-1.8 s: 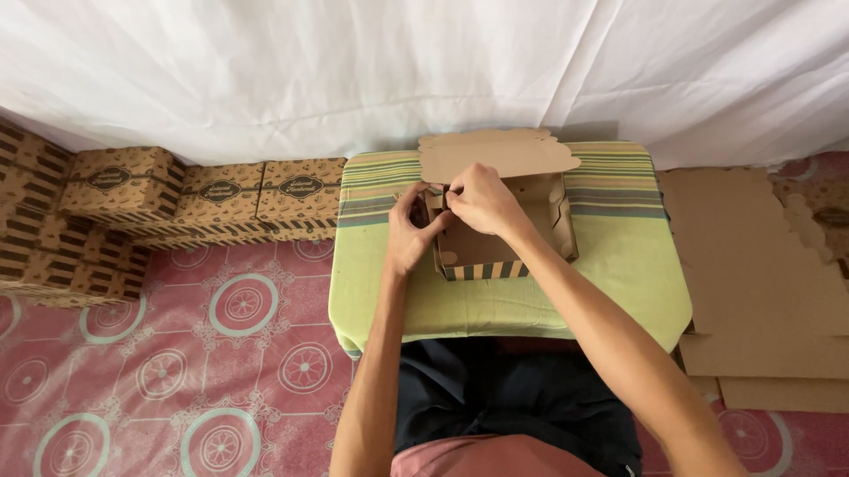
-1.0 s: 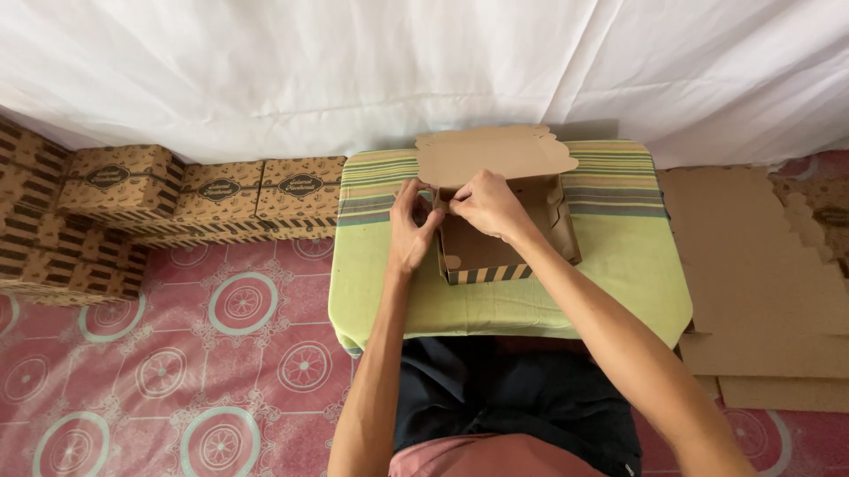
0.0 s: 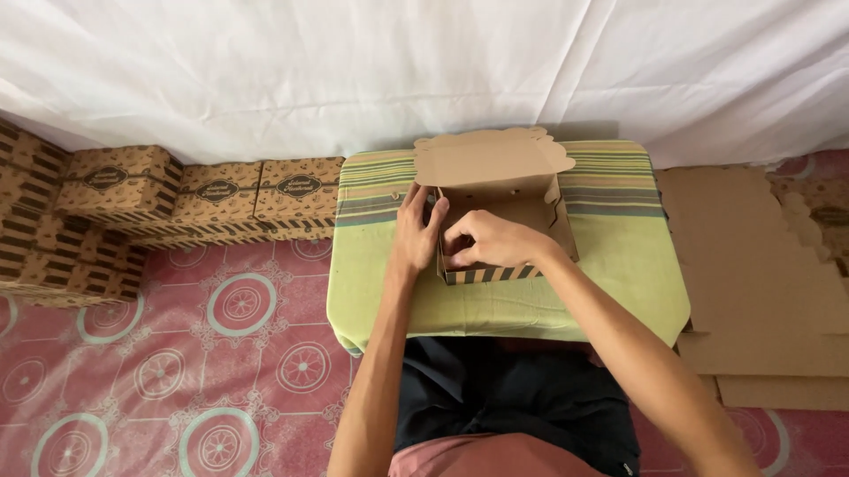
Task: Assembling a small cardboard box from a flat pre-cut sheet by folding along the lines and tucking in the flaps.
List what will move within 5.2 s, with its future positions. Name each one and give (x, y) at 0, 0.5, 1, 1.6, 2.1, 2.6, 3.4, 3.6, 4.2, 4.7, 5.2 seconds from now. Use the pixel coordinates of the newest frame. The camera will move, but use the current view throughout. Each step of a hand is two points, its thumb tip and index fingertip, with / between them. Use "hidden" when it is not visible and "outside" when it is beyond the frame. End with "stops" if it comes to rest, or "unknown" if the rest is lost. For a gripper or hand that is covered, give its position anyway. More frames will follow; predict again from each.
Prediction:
striped cardboard box with scalloped lid: (497, 205) (495, 203) (499, 205) (461, 211) (474, 144) (498, 176) (501, 192) stops
left hand: (445, 201)/(444, 174) (445, 202)/(441, 170) (433, 214)/(445, 189) (409, 214)/(421, 216) (400, 206)/(412, 215) (448, 211)/(435, 176) (444, 212)/(444, 197) (452, 216)/(449, 199) (454, 216)/(452, 201) (525, 267)/(519, 228) (538, 283)/(533, 258)
right hand: (455, 262)/(440, 262) (456, 255)/(456, 261) (448, 283)/(446, 251) (581, 266)/(556, 242) (587, 136)/(580, 117) (555, 124)/(556, 114) (563, 244)/(551, 213) (554, 247)/(535, 223) (519, 258)/(501, 230) (516, 277)/(505, 210) (550, 256)/(524, 198)

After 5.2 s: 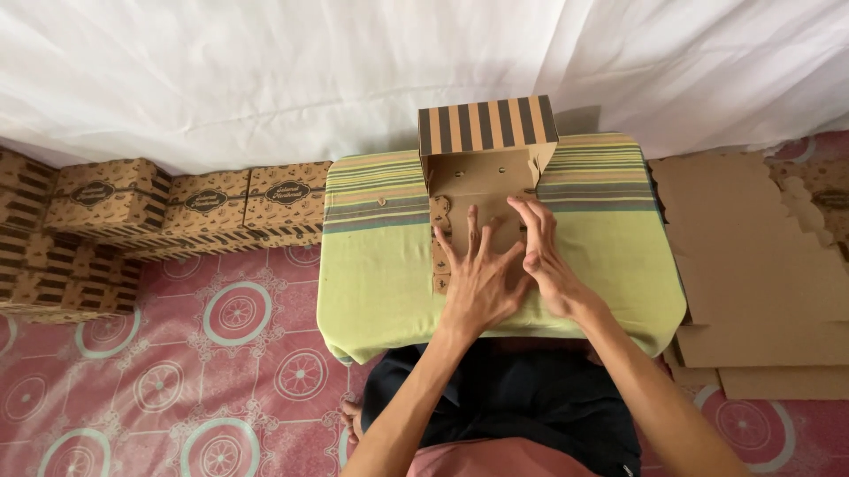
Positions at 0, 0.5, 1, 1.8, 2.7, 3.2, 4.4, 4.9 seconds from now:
left hand: (527, 282)/(522, 257) (527, 279)/(521, 260) (528, 278)/(524, 259) (526, 273)/(526, 254) (528, 270)/(524, 254) (531, 271)/(522, 256) (526, 275)/(520, 258) (446, 230)/(437, 211)
right hand: (533, 257)/(508, 197) (530, 261)/(505, 200) (524, 256)/(511, 200) (543, 238)/(526, 211) (548, 248)/(527, 214) (570, 306)/(539, 270) (528, 202)/(520, 190) (452, 267)/(456, 221)

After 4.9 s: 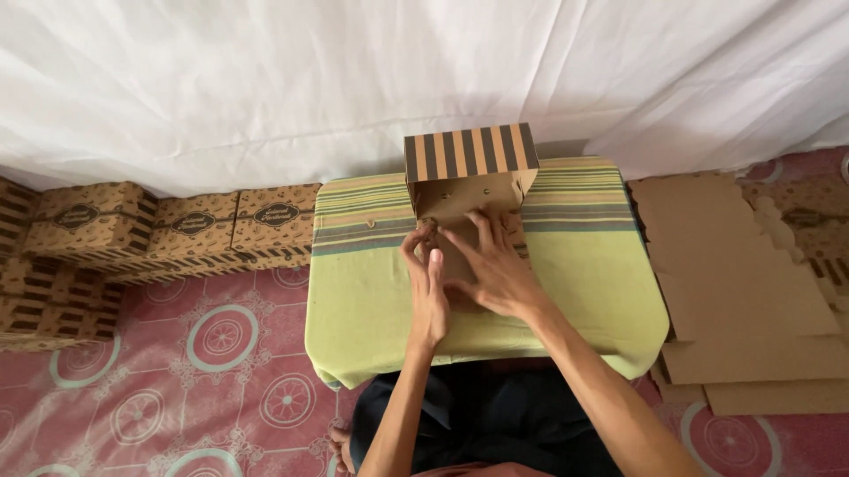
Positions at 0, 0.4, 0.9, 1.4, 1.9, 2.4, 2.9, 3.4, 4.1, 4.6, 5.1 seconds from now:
left hand: (439, 248)/(430, 229) (443, 251)/(434, 238) (432, 279)/(440, 248) (436, 272)/(437, 238) (391, 241)/(388, 219) (362, 207)/(370, 207) (376, 183)/(376, 178) (432, 255)/(436, 234) (423, 297)/(425, 281) (442, 298)/(428, 298) (442, 292)/(419, 297)
right hand: (445, 284)/(448, 238) (448, 294)/(445, 235) (436, 302)/(438, 223) (442, 299)/(438, 226) (445, 281)/(449, 230) (450, 276)/(452, 232) (452, 276)/(450, 234) (463, 260)/(453, 229) (538, 273)/(525, 263) (536, 294)/(535, 283) (530, 289)/(536, 286)

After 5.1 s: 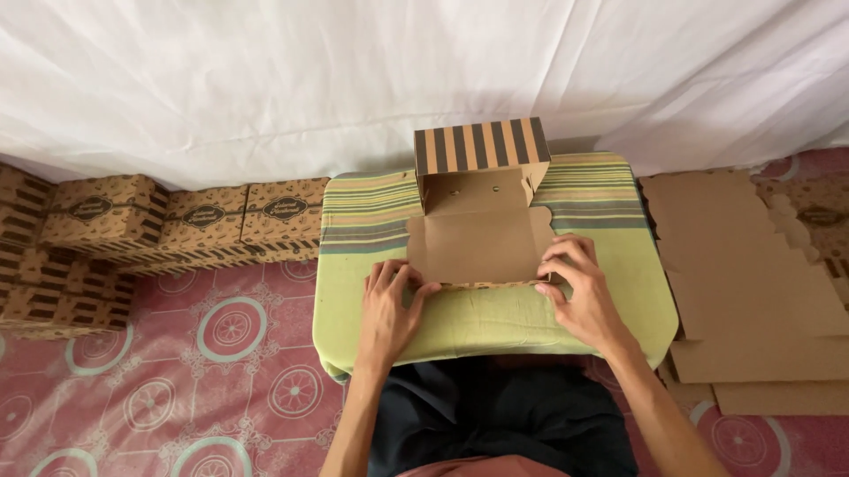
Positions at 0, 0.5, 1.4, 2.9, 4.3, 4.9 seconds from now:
left hand: (444, 286)/(421, 291) (447, 281)/(415, 284) (434, 276)/(422, 265) (455, 294)/(442, 260) (424, 272)/(423, 260) (419, 268)/(416, 258)
right hand: (533, 284)/(539, 281) (535, 271)/(538, 259) (454, 319)/(441, 297) (558, 304)/(530, 278) (543, 278)/(529, 261) (466, 289)/(448, 271)

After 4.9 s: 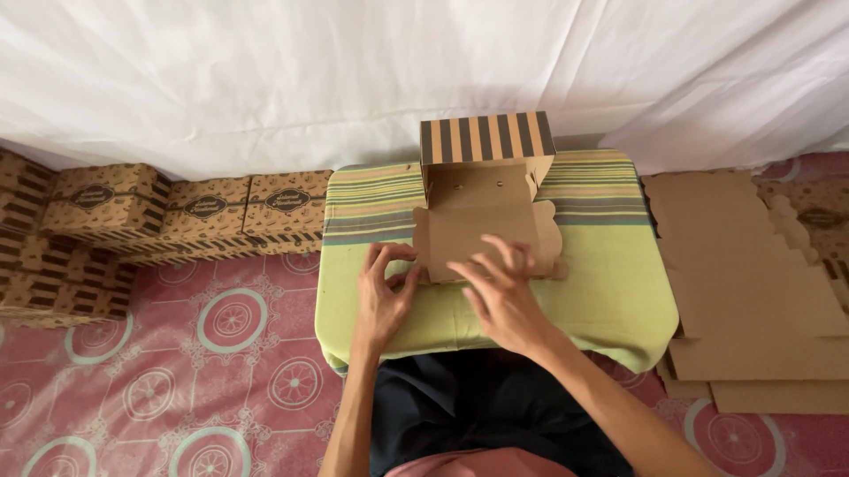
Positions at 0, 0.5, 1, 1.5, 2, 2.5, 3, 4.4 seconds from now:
left hand: (420, 265)/(418, 254) (425, 269)/(417, 252) (427, 266)/(415, 247) (429, 267)/(418, 243) (429, 267)/(418, 240) (426, 268)/(417, 241) (426, 269)/(417, 242) (428, 279)/(428, 276)
right hand: (468, 286)/(449, 268) (431, 277)/(423, 266) (432, 275)/(423, 262) (430, 276)/(423, 266) (430, 276)/(427, 274) (444, 267)/(432, 248) (437, 264)/(432, 268) (439, 268)/(433, 273)

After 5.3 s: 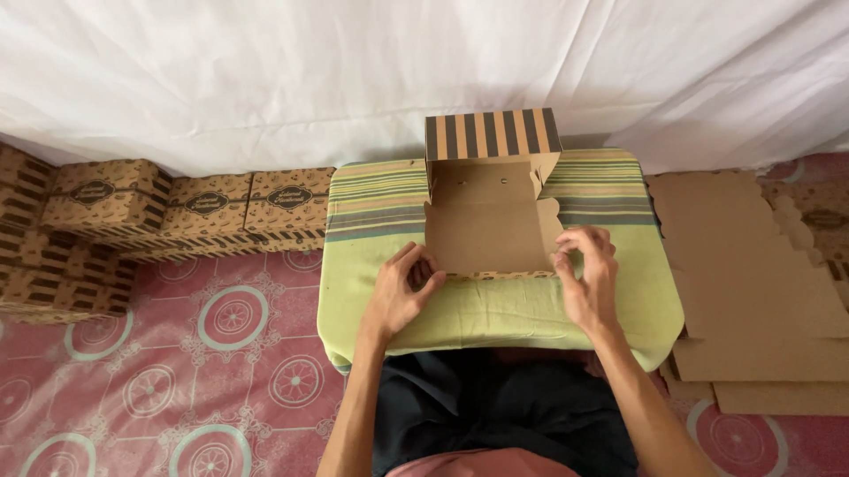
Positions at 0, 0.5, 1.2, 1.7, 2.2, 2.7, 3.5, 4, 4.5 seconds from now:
left hand: (450, 279)/(436, 277) (448, 278)/(435, 277) (529, 278)/(532, 263) (542, 282)/(548, 273) (541, 288)/(559, 264) (539, 287)/(551, 272) (540, 285)/(542, 272) (539, 282)/(541, 277) (536, 273)/(538, 266)

